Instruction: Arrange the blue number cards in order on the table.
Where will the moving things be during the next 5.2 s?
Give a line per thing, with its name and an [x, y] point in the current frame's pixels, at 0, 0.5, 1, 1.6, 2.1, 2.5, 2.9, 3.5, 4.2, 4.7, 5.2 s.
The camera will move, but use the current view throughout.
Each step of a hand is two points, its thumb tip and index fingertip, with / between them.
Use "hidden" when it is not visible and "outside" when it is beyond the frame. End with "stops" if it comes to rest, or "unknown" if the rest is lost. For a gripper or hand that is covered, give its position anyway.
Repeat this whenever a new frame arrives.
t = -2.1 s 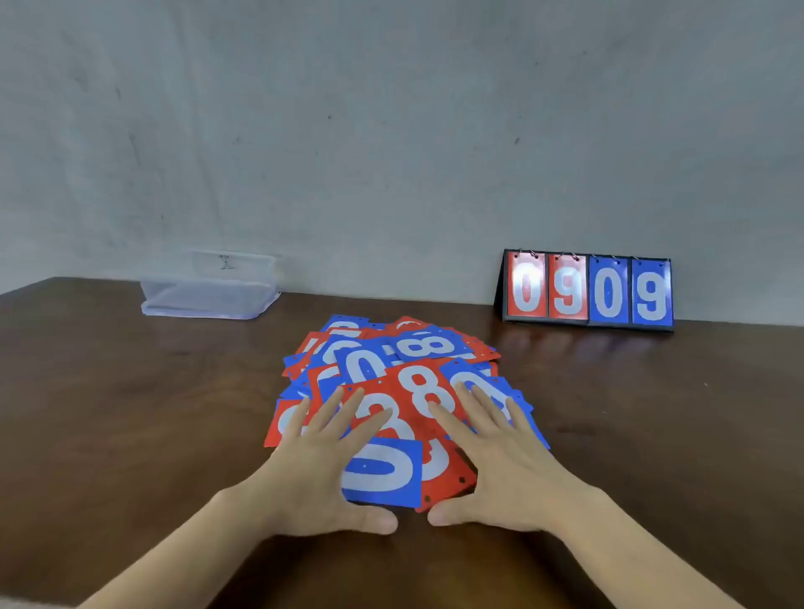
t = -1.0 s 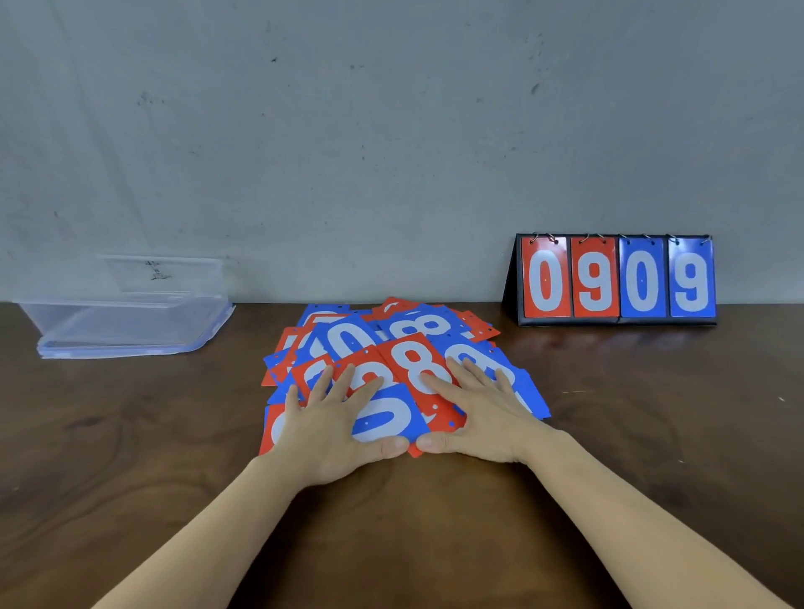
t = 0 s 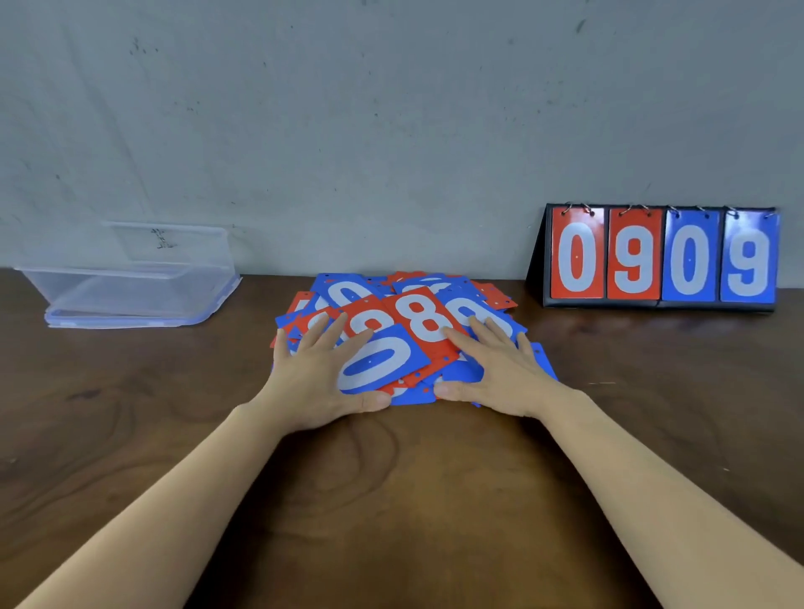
pile of red and blue number cards: [404, 333] [400, 323] [391, 322] [381, 327] [396, 327] stops
blue 0 card: [373, 362] [353, 352] [345, 348] [332, 354] [332, 351] [355, 339] [315, 346] [232, 362] [241, 383] [267, 389] [340, 419]
red 8 card: [423, 318] [406, 318] [382, 324] [377, 328] [377, 328] [377, 328] [377, 328] [385, 322] [334, 387] [370, 354] [572, 521]
blue 9 card: [476, 319] [458, 319] [429, 319] [425, 323] [441, 333] stops
red 3 card: [368, 321] [354, 316] [338, 313] [338, 329] stops
blue 0 card: [348, 294] [346, 288] [332, 287] stops
blue 8 card: [430, 289] [426, 288] [404, 288] stops
left hand: [388, 398]/[372, 328] [369, 387]/[354, 331] [365, 372]/[354, 328] [277, 345]/[266, 305] [236, 395]/[227, 349] [284, 394]/[273, 345] [298, 354]/[292, 342] [218, 356]/[210, 347] [239, 364]/[231, 376] [256, 369]/[257, 371] [330, 409]/[319, 405]
right hand: [438, 390]/[444, 327] [411, 388]/[423, 327] [393, 378]/[406, 324] [423, 322]/[434, 295] [340, 369]/[348, 311] [384, 318]/[384, 325] [359, 348]/[359, 363] [372, 347]/[426, 316] [311, 385]/[319, 369] [379, 367]/[369, 378] [612, 536]/[605, 554]

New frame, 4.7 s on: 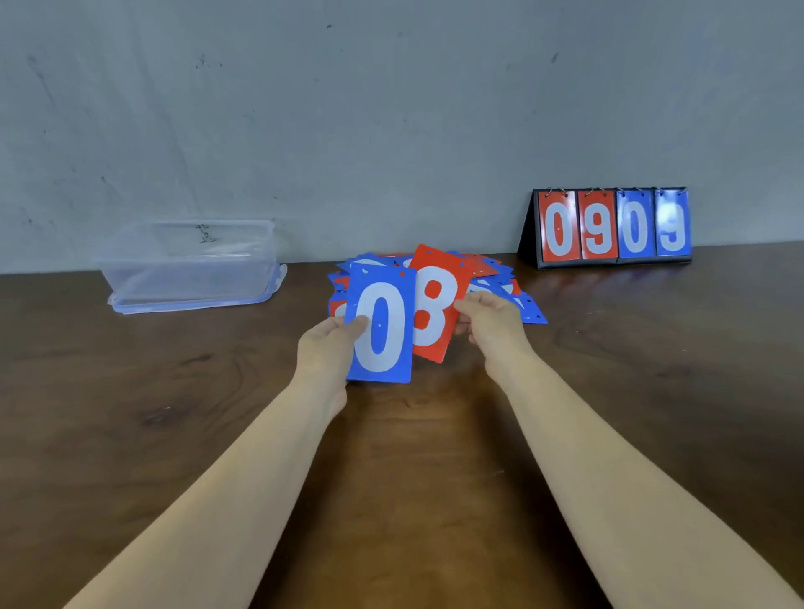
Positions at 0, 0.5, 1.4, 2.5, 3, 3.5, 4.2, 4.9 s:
blue 0 card: [379, 325] [443, 338] [511, 358] [491, 358] [336, 369] [154, 392] [98, 460] outside
red 8 card: [432, 304] [618, 409] [705, 435] [655, 367] [658, 359] stops
left hand: [365, 313]/[362, 317] [430, 334]/[419, 334] [495, 349]/[479, 352] [471, 346]/[461, 354] [321, 363]/[309, 365] [127, 384]/[120, 379] [76, 448]/[121, 430] [53, 472]/[101, 426]
right hand: [458, 302]/[457, 308] [634, 380]/[630, 394] [700, 416]/[679, 415] [662, 349]/[634, 329] [544, 336]/[539, 351] [404, 322]/[410, 321] [373, 331]/[379, 330] [377, 331]/[383, 329]

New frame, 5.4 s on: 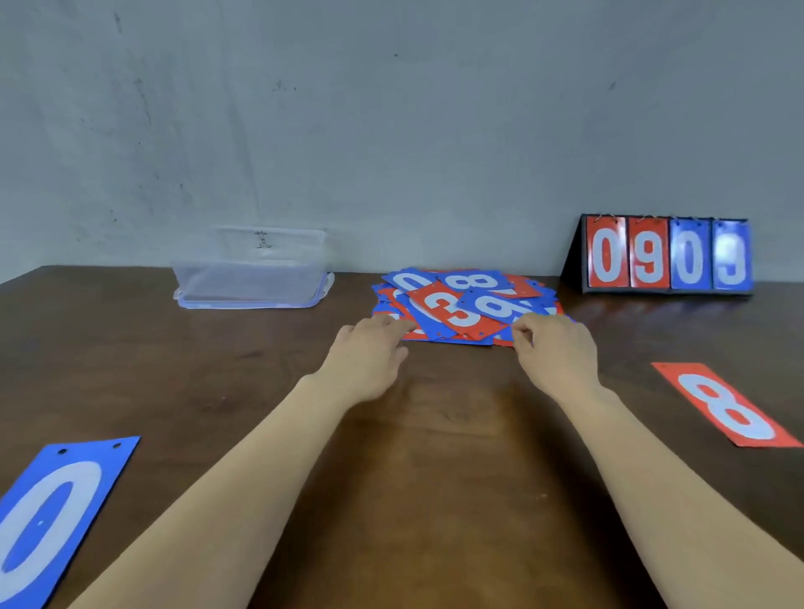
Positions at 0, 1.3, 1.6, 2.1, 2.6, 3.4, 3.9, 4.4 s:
blue 9 card: [502, 308] [495, 299] [521, 311] [630, 312] [563, 291] [659, 353] outside outside
red 3 card: [451, 310] [451, 310] [451, 310] [454, 313] [436, 309] [548, 343] [614, 397] [620, 421]
left hand: [402, 343]/[412, 316] [486, 298]/[483, 313] [512, 307]/[506, 320] [467, 305]/[423, 281] [429, 294]/[397, 268] [525, 321]/[518, 332] [581, 367]/[572, 380] [586, 383]/[575, 399]
right hand: [527, 327]/[519, 338] [525, 301]/[528, 305] [553, 307]/[551, 312] [663, 308]/[665, 310] [592, 281]/[590, 286] [718, 352]/[720, 363] outside outside

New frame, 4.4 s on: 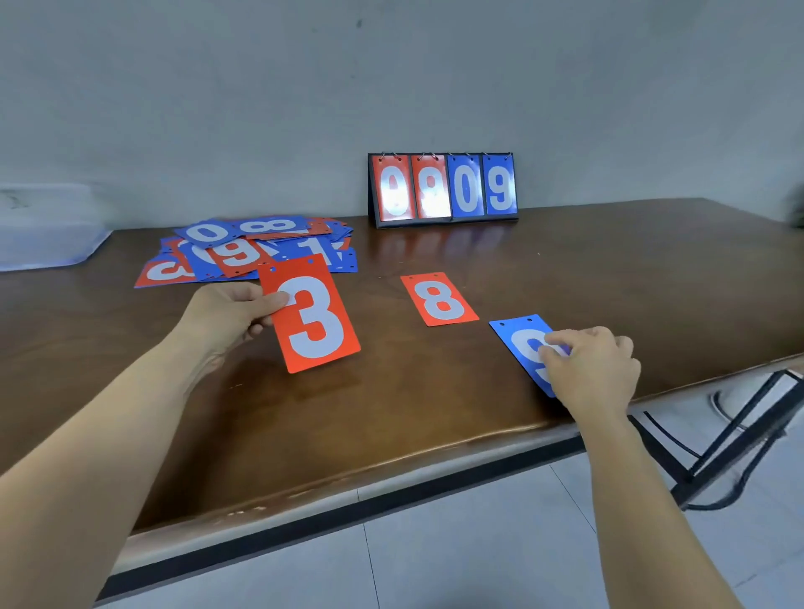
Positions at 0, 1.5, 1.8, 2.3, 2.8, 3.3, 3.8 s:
red 3 card: [310, 315] outside outside outside outside stops
left hand: [288, 289]/[279, 304] outside outside outside outside/[19, 315] [165, 274]/[171, 254] [149, 271]/[141, 248]
right hand: [555, 344]/[550, 337] [116, 318]/[117, 322] [125, 320]/[130, 322] [88, 315]/[93, 318] [133, 294]/[137, 300] [277, 248]/[273, 261] [209, 241]/[251, 235]

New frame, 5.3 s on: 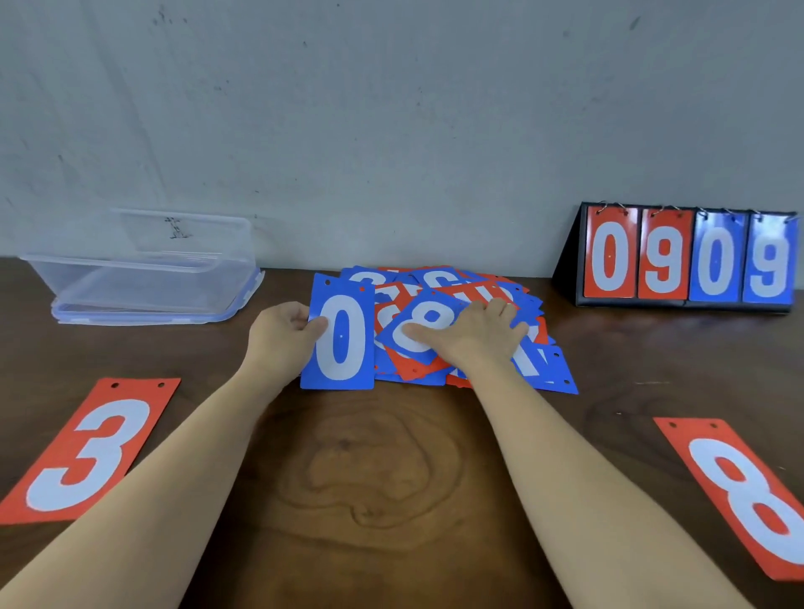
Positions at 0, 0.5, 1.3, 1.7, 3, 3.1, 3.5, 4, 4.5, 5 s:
blue 0 card: [339, 335] [336, 329] [454, 353] [479, 379] [341, 447] [278, 445] [39, 445] outside [25, 518] outside
blue 8 card: [425, 325] [495, 300] [570, 372] [618, 424] outside stops
left hand: [323, 312]/[316, 325] [317, 307]/[311, 318] [446, 334]/[439, 348] [494, 376]/[482, 389] [312, 557]/[296, 551] [182, 575]/[171, 574] outside outside outside [204, 411]/[205, 354]
right hand: [406, 323]/[472, 317] [516, 308]/[514, 321] [609, 390]/[617, 392] [703, 467]/[705, 460] outside/[628, 574] [573, 596]/[552, 554] [299, 554]/[305, 518] [201, 546]/[218, 512] [270, 529]/[287, 495] [379, 417]/[392, 377]

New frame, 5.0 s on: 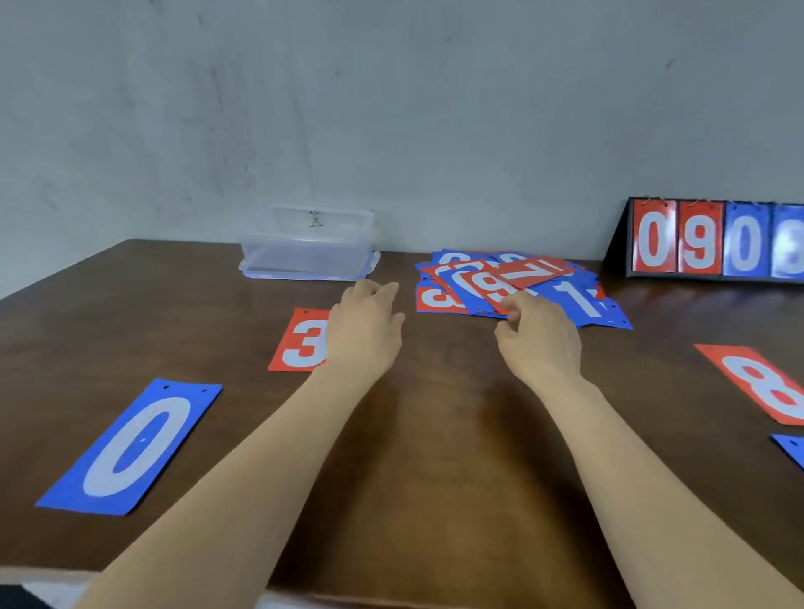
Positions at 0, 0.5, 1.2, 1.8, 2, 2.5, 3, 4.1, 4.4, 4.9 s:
red 7 card: [524, 271] [518, 275] [513, 325] [533, 317] [603, 271] [509, 259] [467, 277] [583, 295] [614, 320] [708, 364]
red 7 card: [553, 266] [553, 266] [553, 266] [514, 282] [509, 283] [487, 236] [471, 237] hidden hidden hidden
red 6 card: [494, 286] [494, 286] [494, 286] [494, 286] [494, 286] [494, 286] [548, 341] [536, 373] [536, 373] [556, 380]
left hand: [396, 308]/[390, 277] [476, 285]/[466, 274] [479, 280]/[470, 271] [509, 283]/[486, 276] [497, 280]/[486, 274] [480, 259]/[491, 255] [461, 277]/[458, 269] [560, 294]/[564, 289] [586, 319]/[582, 336] [537, 383]/[530, 350]
right hand: [503, 316]/[507, 296] [513, 285]/[537, 261] [542, 295]/[558, 308] [545, 310]/[557, 321] [616, 276]/[613, 281] [520, 257]/[518, 262] [540, 319]/[541, 328] [613, 285]/[603, 282] [633, 325]/[620, 324] [734, 365]/[733, 374]

